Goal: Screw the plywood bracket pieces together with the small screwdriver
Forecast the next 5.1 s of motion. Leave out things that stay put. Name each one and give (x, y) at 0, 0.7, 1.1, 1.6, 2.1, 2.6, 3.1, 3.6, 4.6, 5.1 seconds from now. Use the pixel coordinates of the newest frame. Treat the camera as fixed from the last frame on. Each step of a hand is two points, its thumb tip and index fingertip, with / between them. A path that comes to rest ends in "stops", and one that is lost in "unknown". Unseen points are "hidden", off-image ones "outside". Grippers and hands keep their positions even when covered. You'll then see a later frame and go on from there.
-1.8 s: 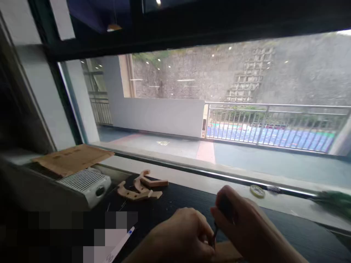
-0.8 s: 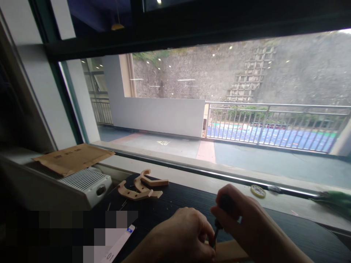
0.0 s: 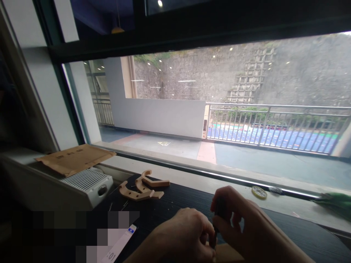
right hand: (218, 219)/(215, 214) (215, 218)/(209, 211) (211, 206)/(215, 204) (217, 209)/(219, 209) (217, 204)/(220, 208) (214, 206)/(212, 204) (215, 211)/(216, 210) (216, 213)/(218, 211) (217, 216)/(214, 216) (217, 214)/(209, 206)

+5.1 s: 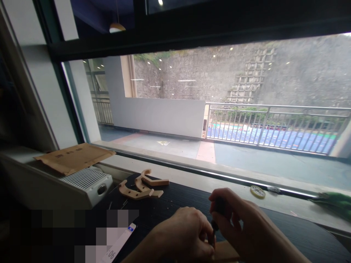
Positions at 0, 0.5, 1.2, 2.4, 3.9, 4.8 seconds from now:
left hand: (211, 257)/(213, 257) (210, 256)/(213, 257) (211, 256)/(214, 256) (210, 255)/(211, 256) (213, 259)/(215, 257) (199, 224)/(199, 230)
right hand: (216, 213)/(208, 204) (213, 217)/(204, 208) (214, 206)/(212, 200) (211, 212)/(210, 207) (212, 202)/(214, 205) (213, 209)/(215, 209)

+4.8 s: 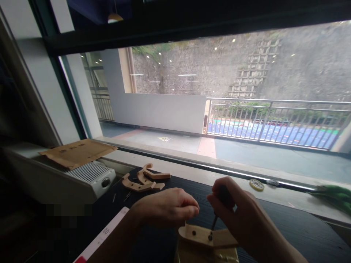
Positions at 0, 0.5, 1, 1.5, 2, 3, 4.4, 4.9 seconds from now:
angled plywood bracket: (210, 239) (210, 239) (210, 239) (215, 238) stops
left hand: (198, 213)/(198, 219) (197, 205)/(198, 192) (211, 214)/(210, 204) (210, 243)/(212, 229) (212, 239)/(210, 240) (212, 238)/(209, 240) (216, 236)/(211, 234) (213, 235)/(210, 239)
right hand: (212, 199)/(214, 199) (220, 191)/(219, 195) (223, 197)/(215, 178) (215, 205)/(209, 189) (212, 204)/(204, 191) (212, 203)/(208, 196) (218, 206)/(206, 191) (217, 206)/(205, 190)

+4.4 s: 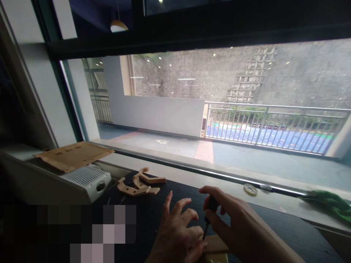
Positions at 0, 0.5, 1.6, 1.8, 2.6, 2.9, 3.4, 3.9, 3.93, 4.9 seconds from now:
left hand: (207, 242)/(203, 239) (205, 241)/(201, 244) (200, 241)/(200, 244) (200, 239)/(200, 243) (200, 240)/(201, 243) (200, 240)/(200, 243) (202, 242)/(200, 244) (201, 240)/(200, 244) stops
right hand: (209, 212)/(198, 196) (208, 211)/(197, 196) (211, 203)/(201, 192) (210, 201)/(205, 193) (211, 203)/(201, 193) (210, 201)/(200, 191) (213, 201)/(201, 191) (209, 200)/(199, 188) (209, 200)/(199, 189) (210, 199)/(202, 193)

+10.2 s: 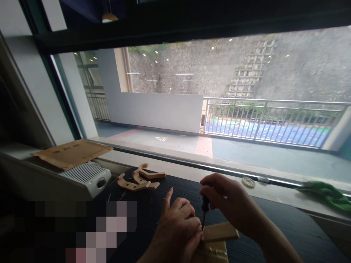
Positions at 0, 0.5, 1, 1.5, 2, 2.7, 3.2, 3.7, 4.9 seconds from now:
left hand: (199, 229)/(198, 234) (199, 230)/(199, 233) (199, 230)/(199, 233) (203, 239)/(200, 235) (206, 240)/(198, 235) (205, 241)/(200, 235) (205, 241)/(200, 235) (205, 240)/(200, 236) (203, 238)/(200, 232)
right hand: (203, 190)/(200, 189) (204, 190)/(197, 182) (205, 188)/(199, 182) (206, 189)/(198, 182) (206, 191)/(196, 182) (207, 185)/(200, 180) (207, 188)/(199, 181) (206, 190)/(198, 184) (207, 188)/(201, 183)

